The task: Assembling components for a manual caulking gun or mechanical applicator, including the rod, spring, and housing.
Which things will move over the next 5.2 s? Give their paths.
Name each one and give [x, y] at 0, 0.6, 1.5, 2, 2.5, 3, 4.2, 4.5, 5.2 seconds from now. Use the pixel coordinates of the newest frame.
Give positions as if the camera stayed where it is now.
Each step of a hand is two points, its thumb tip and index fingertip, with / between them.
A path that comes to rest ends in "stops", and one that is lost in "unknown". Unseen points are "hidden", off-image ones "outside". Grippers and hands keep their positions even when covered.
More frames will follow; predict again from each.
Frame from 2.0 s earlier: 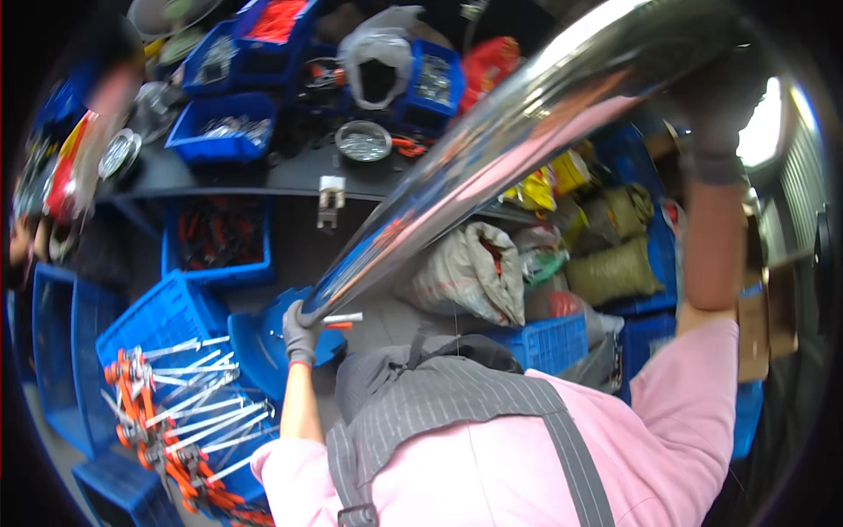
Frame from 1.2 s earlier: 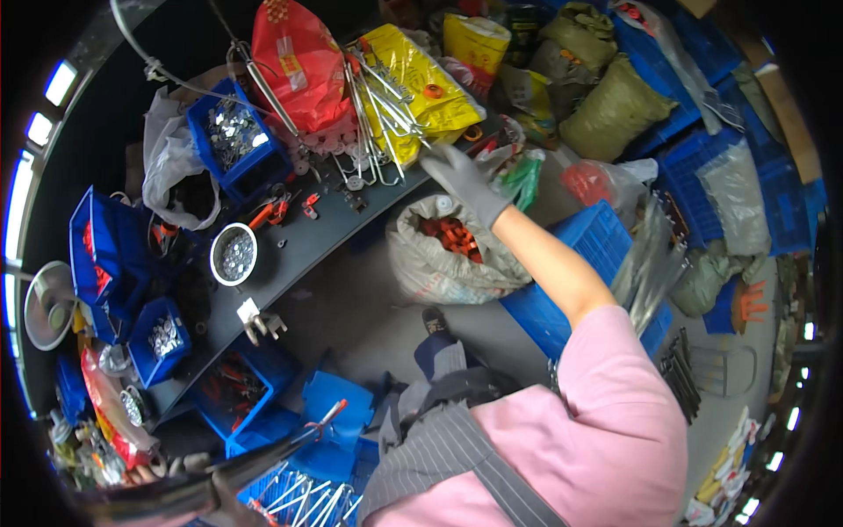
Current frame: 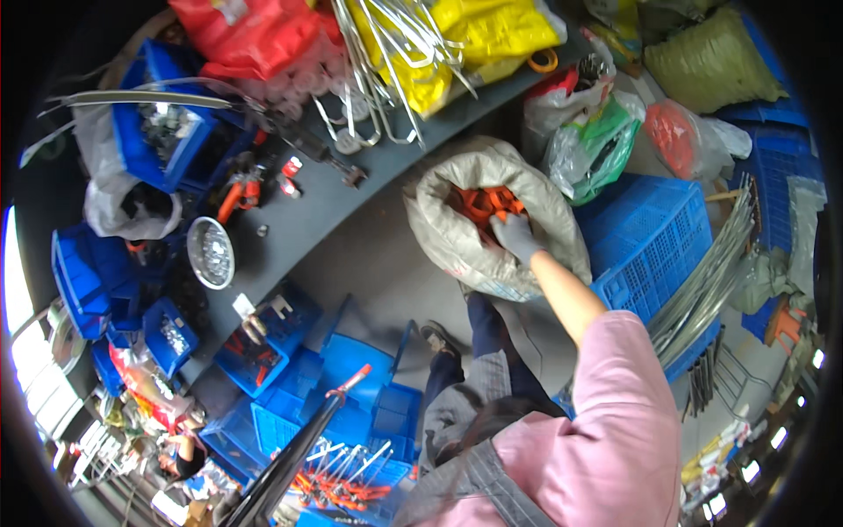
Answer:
long steel-barrel caulking gun: [287, 464] outside hidden hidden outside outside outside [344, 507] outside
left hand: [248, 496]/[243, 481] outside outside outside outside [298, 524]/[290, 514] [311, 456]/[307, 439] [274, 478]/[272, 470] outside

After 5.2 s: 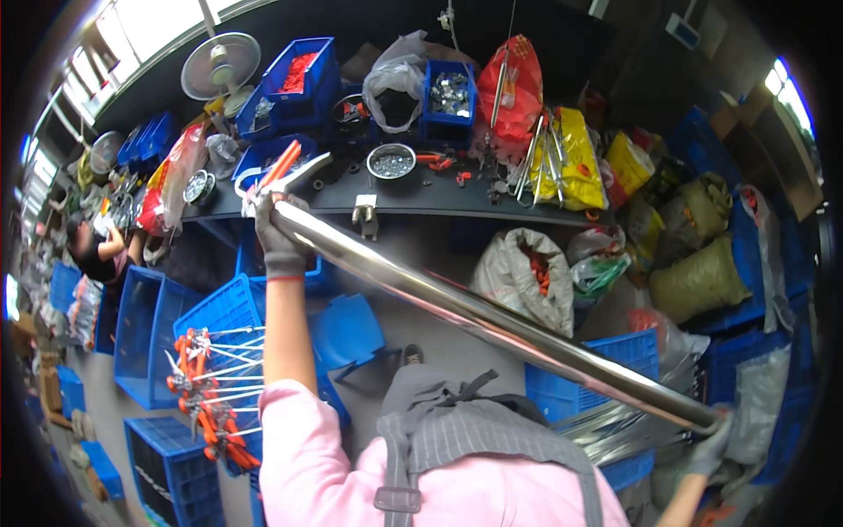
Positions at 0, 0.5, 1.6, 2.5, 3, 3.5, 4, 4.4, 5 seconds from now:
long steel-barrel caulking gun: [481, 320] hidden hidden outside outside outside stops
caulking gun handle housing: hidden hidden hidden hidden hidden hidden [222, 488] [207, 462] [195, 526]
hooked steel push rod: hidden hidden hidden hidden hidden hidden hidden [233, 461] [204, 524]
orange threaded collar: hidden hidden hidden hidden hidden hidden hidden [200, 463] outside
left hand: [266, 199]/[280, 192] [801, 386]/[809, 322] unknown

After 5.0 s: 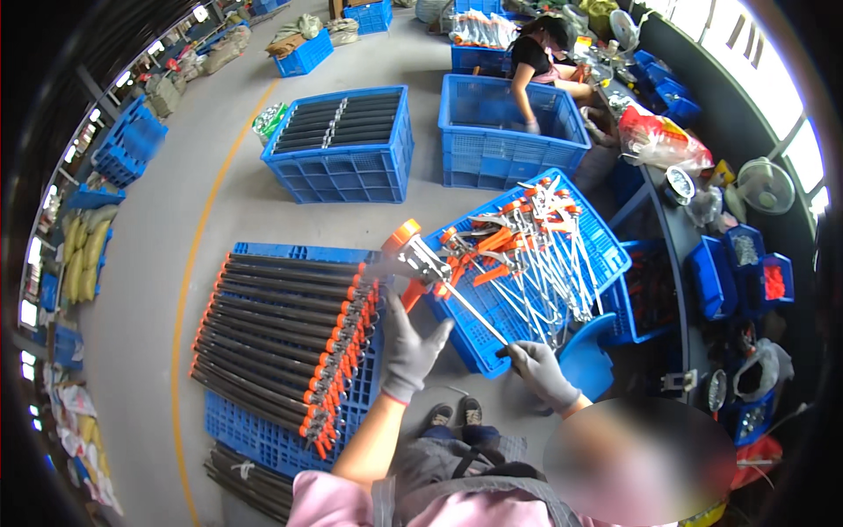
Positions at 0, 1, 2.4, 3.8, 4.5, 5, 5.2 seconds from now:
caulking gun handle housing: [419, 263] [729, 478] hidden hidden hidden [768, 476] [773, 474]
hooked steel push rod: [481, 320] outside hidden [752, 503] hidden hidden hidden
orange threaded collar: [400, 237] [757, 468] hidden hidden hidden hidden hidden
small orange plastic clip: [441, 287] [724, 505] hidden hidden hidden hidden hidden
left hand: [446, 325]/[395, 290] [719, 511]/[741, 487] unknown
right hand: [510, 347]/[499, 358] outside unknown

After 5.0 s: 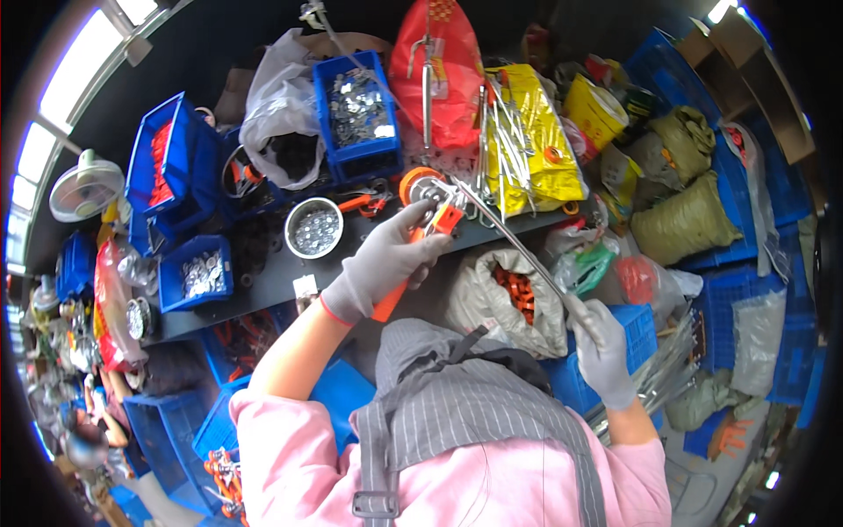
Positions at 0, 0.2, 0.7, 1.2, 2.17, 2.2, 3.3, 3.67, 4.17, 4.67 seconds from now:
caulking gun handle housing: [432, 208] [428, 189] [446, 166] [460, 153] [562, 32] [561, 32] [695, 49] [708, 66] [706, 67] [690, 54]
hooked steel push rod: [540, 270] [529, 276] [543, 257] [568, 272] [537, 255] [536, 256] [604, 334] [611, 336] [614, 328] [604, 320]
orange threaded collar: [419, 184] [416, 171] [426, 143] [430, 128] outside outside hidden hidden [721, 9] outside
small orange plastic clip: [448, 219] [441, 196] [456, 183] [474, 179] [560, 73] [557, 75] [681, 116] [691, 128] [690, 125] [673, 113]
left hand: [451, 242]/[444, 209] [443, 218]/[441, 192] [460, 206]/[446, 166] [479, 204]/[460, 158] [535, 81]/[559, 25] [535, 81]/[557, 26] [633, 115]/[660, 35] [649, 121]/[671, 40] [650, 124]/[674, 60] [654, 114]/[673, 49]
right hand: [579, 325]/[571, 298] [586, 340]/[579, 328] [597, 334]/[588, 309] [608, 340]/[598, 310] [523, 298]/[492, 279] [529, 293]/[500, 272] [743, 72]/[674, 43] [756, 99]/[709, 64] [754, 96]/[706, 54] [725, 82]/[671, 69]

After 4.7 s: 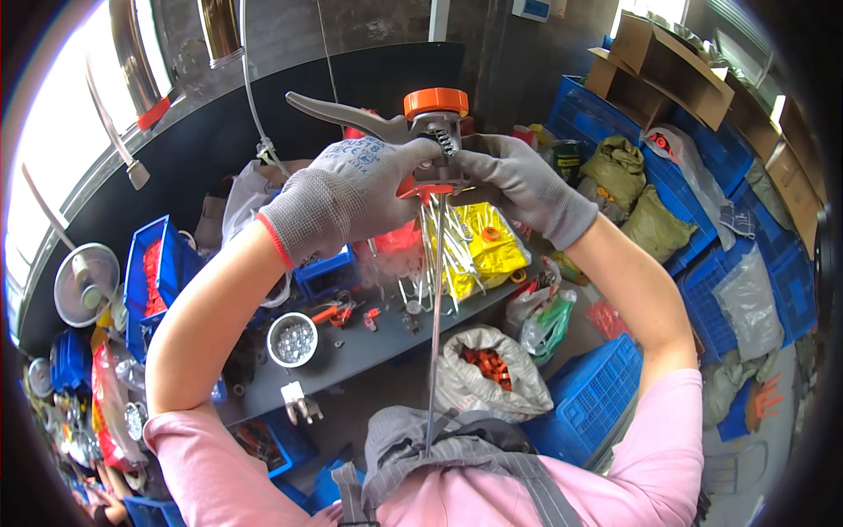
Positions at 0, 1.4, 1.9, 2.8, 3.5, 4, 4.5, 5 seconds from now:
caulking gun handle housing: [436, 149] [440, 139] [441, 139] [413, 151] [278, 245] [247, 250] [274, 331] [372, 339]
hooked steel push rod: [436, 316] [439, 297] [437, 305] [421, 312] [312, 309] [291, 274] [449, 293] hidden
orange threaded collar: [436, 103] [441, 97] [445, 93] [412, 93] [264, 223] [235, 238] [261, 314] [375, 346]
small orange plastic clip: [435, 190] [439, 180] [442, 181] [412, 192] [280, 259] [252, 252] [308, 292] [367, 328]
left hand: [413, 200]/[429, 152] [405, 190]/[418, 127] [408, 192]/[432, 121] [382, 206]/[398, 135] [269, 265]/[270, 237] [251, 256]/[245, 236] [283, 291]/[271, 285] [360, 317]/[366, 316]
right hand: [456, 151]/[440, 160] [455, 135]/[446, 140] [450, 133]/[435, 136] [435, 146]/[400, 141] [377, 317]/[379, 320] [319, 296]/[316, 290] [460, 305]/[455, 300] [375, 315]/[367, 304]

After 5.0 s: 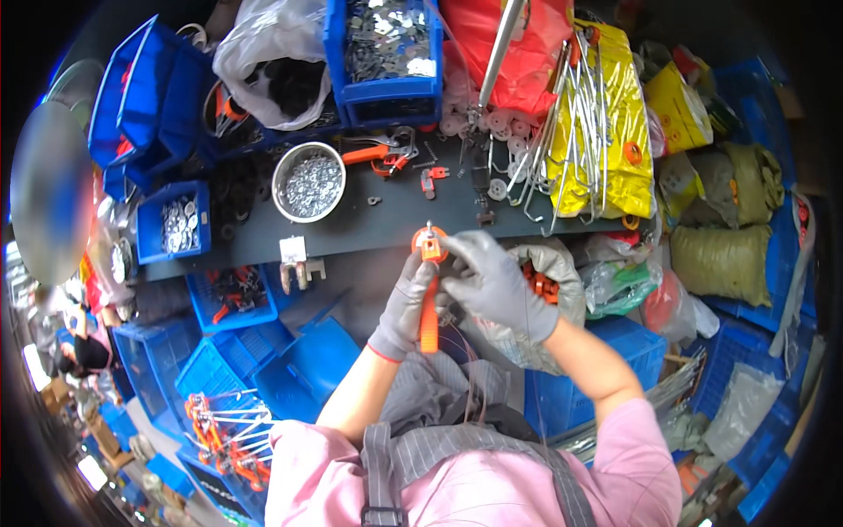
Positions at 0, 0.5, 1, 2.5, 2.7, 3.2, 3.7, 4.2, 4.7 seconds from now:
caulking gun handle housing: [429, 261] [411, 274] [317, 231] [220, 276] [246, 351] [187, 353] hidden hidden hidden
orange threaded collar: [428, 240] [417, 255] [332, 220] [385, 174] stops
small orange plastic clip: [429, 249] [415, 272] [401, 176] [429, 185] stops
caulking gun handle with rod: hidden hidden hidden hidden hidden [187, 471] [185, 465] [149, 463] [85, 455]
left hand: [427, 262]/[438, 248] [389, 288]/[405, 278] [269, 232]/[284, 221] [228, 313]/[257, 308] [245, 362]/[258, 359] [210, 354]/[218, 354] [235, 437]/[238, 440] [194, 459]/[200, 455] [163, 440]/[157, 429]
right hand: [458, 275]/[451, 242] [404, 310]/[395, 284] [383, 188]/[389, 175] [248, 301]/[232, 294] [252, 371]/[241, 370] [302, 405]/[297, 393] [289, 375]/[291, 369] [259, 384]/[260, 380] [124, 413]/[118, 395]

